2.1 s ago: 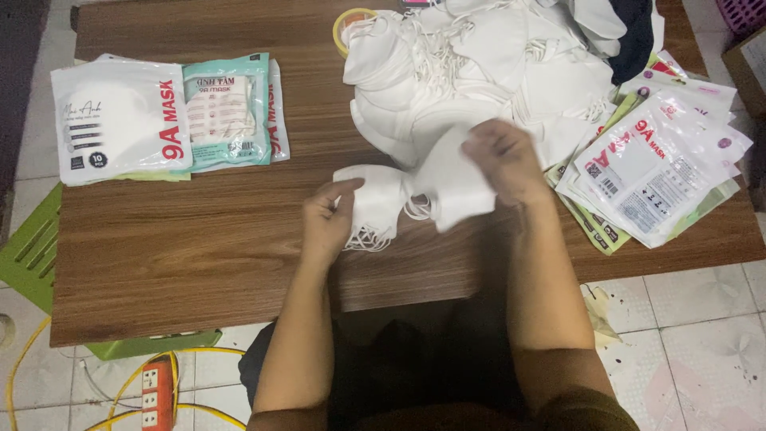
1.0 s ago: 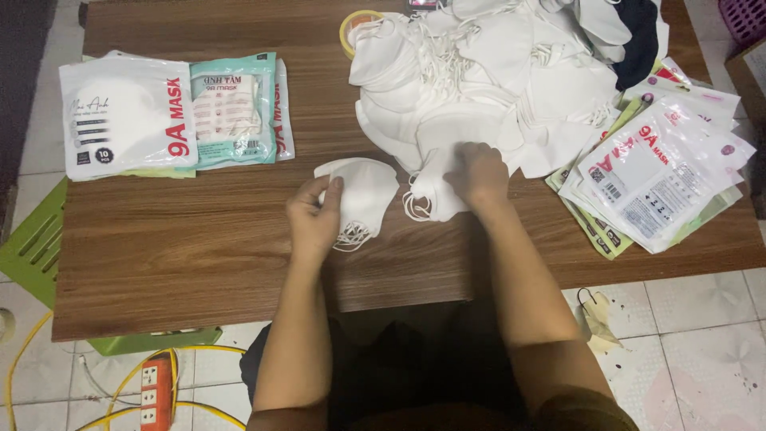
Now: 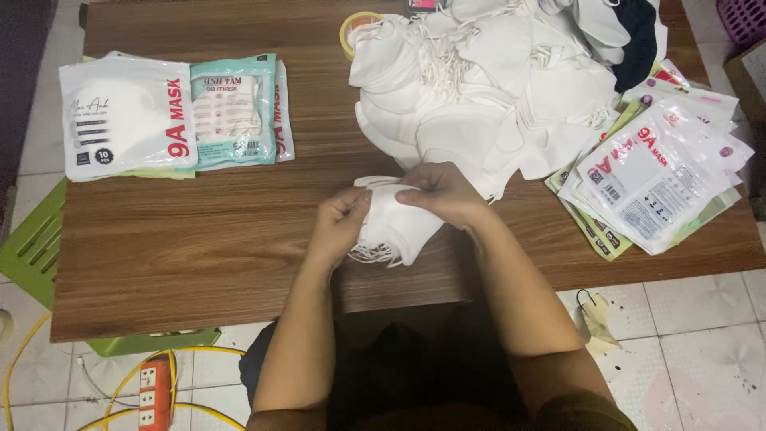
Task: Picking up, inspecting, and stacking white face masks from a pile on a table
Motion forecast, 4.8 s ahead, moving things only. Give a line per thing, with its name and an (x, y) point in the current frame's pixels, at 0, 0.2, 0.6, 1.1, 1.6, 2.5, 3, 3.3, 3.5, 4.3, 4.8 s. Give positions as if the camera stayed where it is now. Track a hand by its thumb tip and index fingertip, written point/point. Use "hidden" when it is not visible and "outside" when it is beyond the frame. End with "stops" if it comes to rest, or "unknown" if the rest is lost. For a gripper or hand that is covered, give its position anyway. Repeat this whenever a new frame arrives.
stack of white face masks: (383, 218) (386, 218) (387, 218) (372, 199) (367, 198) (366, 198) (362, 197) (361, 197) (349, 185) (382, 219) (361, 195)
white face mask: hidden hidden hidden (444, 186) (445, 179) (446, 188) (451, 191) (452, 193) (441, 178) (396, 222) hidden
left hand: (371, 193)/(381, 192) (371, 193)/(384, 199) (380, 198)/(384, 196) (345, 183)/(349, 178) (338, 180)/(340, 176) (340, 180)/(345, 176) (342, 184)/(346, 180) (342, 183)/(346, 181) (345, 181)/(345, 176) (372, 196)/(382, 197) (356, 186)/(355, 182)
right hand: (396, 198)/(399, 186) (393, 194)/(398, 184) (392, 194)/(397, 184) (450, 174)/(456, 149) (455, 167)/(460, 154) (454, 171)/(456, 151) (464, 166)/(465, 160) (464, 172)/(464, 165) (463, 151)/(465, 144) (390, 192)/(393, 183) (428, 166)/(428, 157)

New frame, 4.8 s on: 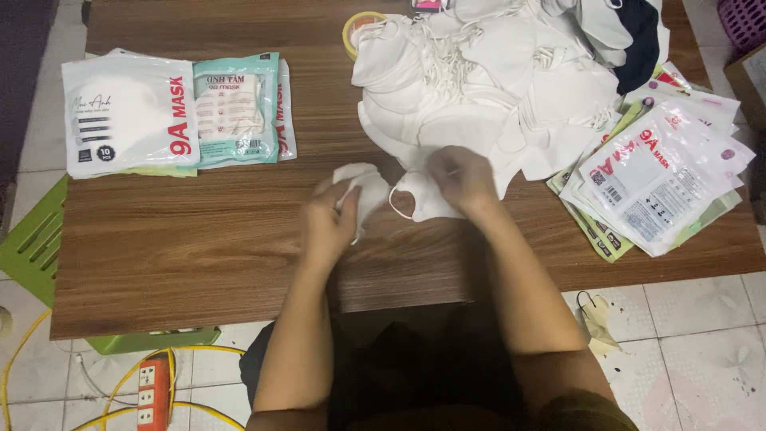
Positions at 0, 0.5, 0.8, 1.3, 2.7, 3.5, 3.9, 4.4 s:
stack of white face masks: (363, 195) (355, 191) (362, 201) (389, 215) (380, 209) (381, 208) (376, 202) (362, 192)
white face mask: (431, 194) (431, 176) (424, 210) (398, 216) hidden hidden hidden hidden
white face mask: hidden hidden hidden (452, 144) (452, 144) (450, 150) (445, 173) (432, 179)
left hand: (358, 187)/(357, 183) (341, 181)/(339, 175) (348, 187)/(347, 182) (374, 191)/(381, 190) (359, 186)/(360, 182) (362, 186)/(362, 183) (354, 183)/(354, 180) (346, 180)/(345, 176)
right hand: (430, 167)/(430, 158) (437, 166)/(441, 153) (431, 187)/(423, 174) (399, 193)/(401, 186) (454, 165)/(462, 124) (455, 155)/(472, 128) (458, 164)/(464, 146) (445, 156)/(440, 148)

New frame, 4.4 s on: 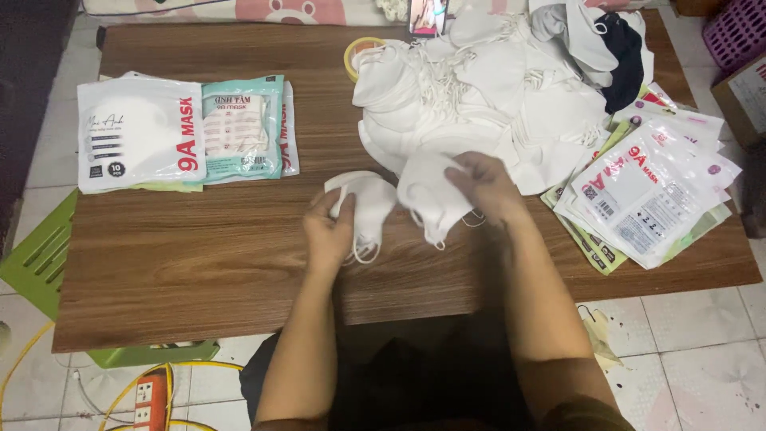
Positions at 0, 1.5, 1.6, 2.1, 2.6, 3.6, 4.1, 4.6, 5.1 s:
stack of white face masks: (365, 207) (396, 225) (395, 224) (390, 221) (391, 219) (391, 218) (405, 218) (388, 218) (396, 221)
white face mask: hidden (448, 168) (449, 166) (402, 213) (397, 218) hidden hidden hidden hidden
white face mask: hidden hidden hidden hidden hidden (444, 163) (445, 169) (423, 203) (402, 218)
left hand: (350, 196)/(349, 191) (376, 204)/(377, 201) (376, 203)/(377, 200) (367, 196)/(368, 193) (379, 198)/(377, 193) (371, 201)/(366, 193) (389, 202)/(382, 195) (377, 194)/(378, 187) (383, 196)/(388, 191)
right hand: (445, 172)/(440, 165) (457, 172)/(464, 155) (462, 160)/(466, 151) (404, 189)/(404, 181) (403, 199)/(404, 193) (445, 162)/(454, 133) (457, 157)/(458, 151) (424, 182)/(422, 173) (401, 194)/(404, 187)

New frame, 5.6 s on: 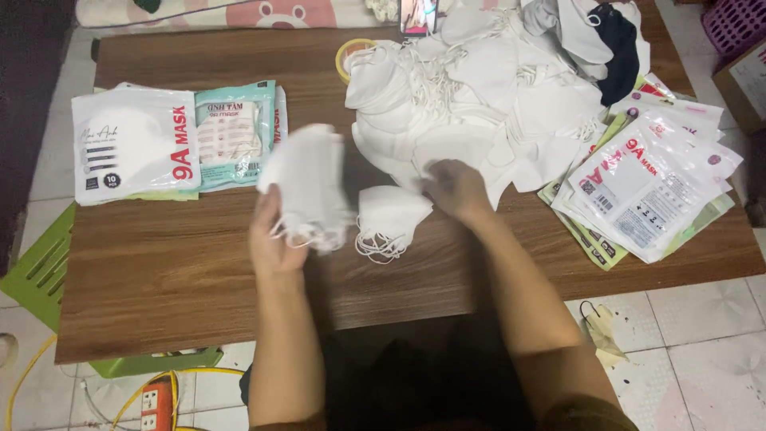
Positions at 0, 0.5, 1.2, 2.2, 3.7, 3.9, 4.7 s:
stack of white face masks: (306, 183) (306, 184) (355, 205) (381, 222) (366, 214) (368, 215) (378, 217)
small bunch of white face masks: (390, 217) (383, 217) (443, 176) hidden hidden hidden hidden
white face mask: hidden hidden hidden hidden (445, 166) (439, 180) (383, 213)
left hand: (275, 183)/(284, 169) (273, 183)/(278, 160) (325, 195)/(305, 172) (363, 201)/(368, 196) (344, 200)/(348, 198) (348, 202)/(352, 201) (353, 202)/(358, 201)
right hand: (418, 178)/(424, 166) (392, 217)/(398, 184) (457, 173)/(466, 145) (395, 200)/(400, 181) (470, 147)/(472, 142) (458, 159)/(457, 148) (455, 167)/(463, 148)

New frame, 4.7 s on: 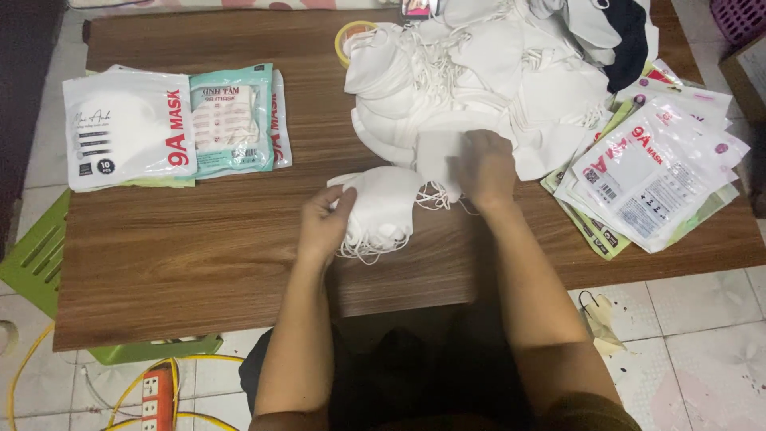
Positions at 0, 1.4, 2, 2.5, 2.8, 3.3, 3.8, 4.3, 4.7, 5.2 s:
stack of white face masks: (379, 207) (360, 202) (366, 206) (381, 214) (382, 213) (378, 209) (365, 201) (375, 211) stops
white face mask: (445, 158) (363, 198) hidden hidden hidden hidden hidden hidden hidden hidden
white face mask: hidden (441, 162) (422, 198) (393, 210) (391, 210) hidden hidden hidden hidden hidden
white face mask: hidden hidden hidden hidden hidden (444, 163) (441, 158) (389, 208) (386, 208) hidden
left hand: (354, 192)/(359, 191) (337, 189)/(341, 188) (347, 191)/(354, 191) (353, 194)/(361, 197) (371, 198)/(369, 191) (364, 196)/(363, 189) (345, 190)/(347, 187) (354, 191)/(357, 189) (352, 190)/(360, 192) (363, 193)/(365, 189)
right hand: (459, 156)/(467, 136) (462, 159)/(466, 143) (428, 174)/(419, 159) (396, 184)/(393, 175) (402, 186)/(401, 174) (452, 167)/(461, 143) (454, 149)/(462, 139) (390, 201)/(393, 173) (392, 200)/(395, 174) (405, 182)/(407, 167)

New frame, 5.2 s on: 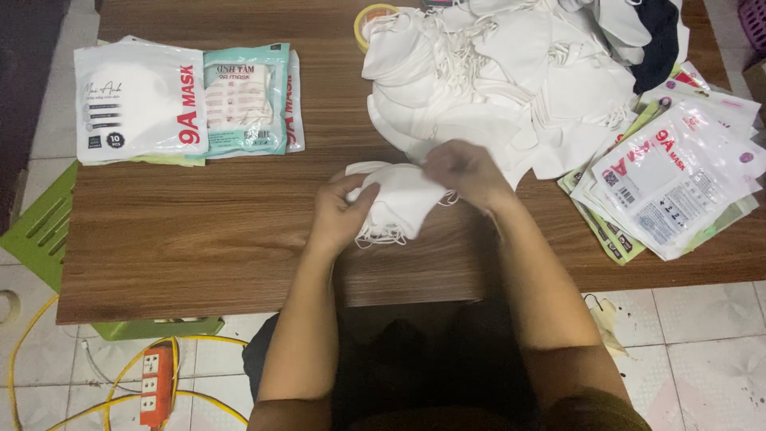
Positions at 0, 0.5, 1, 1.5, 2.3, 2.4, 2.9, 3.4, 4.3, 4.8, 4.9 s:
stack of white face masks: (395, 200) (406, 212) (410, 208) (405, 206) (364, 172) (367, 172) (392, 194) (305, 154) (382, 196) (370, 194) (372, 194)
white face mask: hidden (457, 155) (465, 146) (423, 195) hidden hidden hidden hidden hidden hidden hidden
white face mask: hidden hidden hidden hidden (459, 159) (459, 158) (421, 192) hidden hidden hidden hidden
small bunch of white face masks: hidden hidden hidden hidden (406, 213) (406, 213) (395, 211) (383, 209) (469, 163) hidden hidden
white face mask: hidden hidden hidden hidden hidden hidden hidden hidden (474, 151) (434, 174) (422, 183)
left hand: (379, 183)/(381, 179) (393, 194)/(391, 190) (390, 189)/(389, 182) (382, 177)/(391, 170) (330, 164)/(332, 151) (336, 168)/(334, 152) (367, 176)/(372, 165) (271, 157)/(275, 151) (356, 174)/(366, 173) stops
right hand: (423, 174)/(425, 159) (470, 160)/(484, 135) (494, 132)/(499, 127) (437, 174)/(438, 162) (475, 161)/(489, 136) (477, 151)/(483, 140) (431, 178)/(433, 161) (391, 210)/(402, 176) (496, 144)/(500, 131) (452, 152)/(453, 138) (430, 162)/(433, 141)

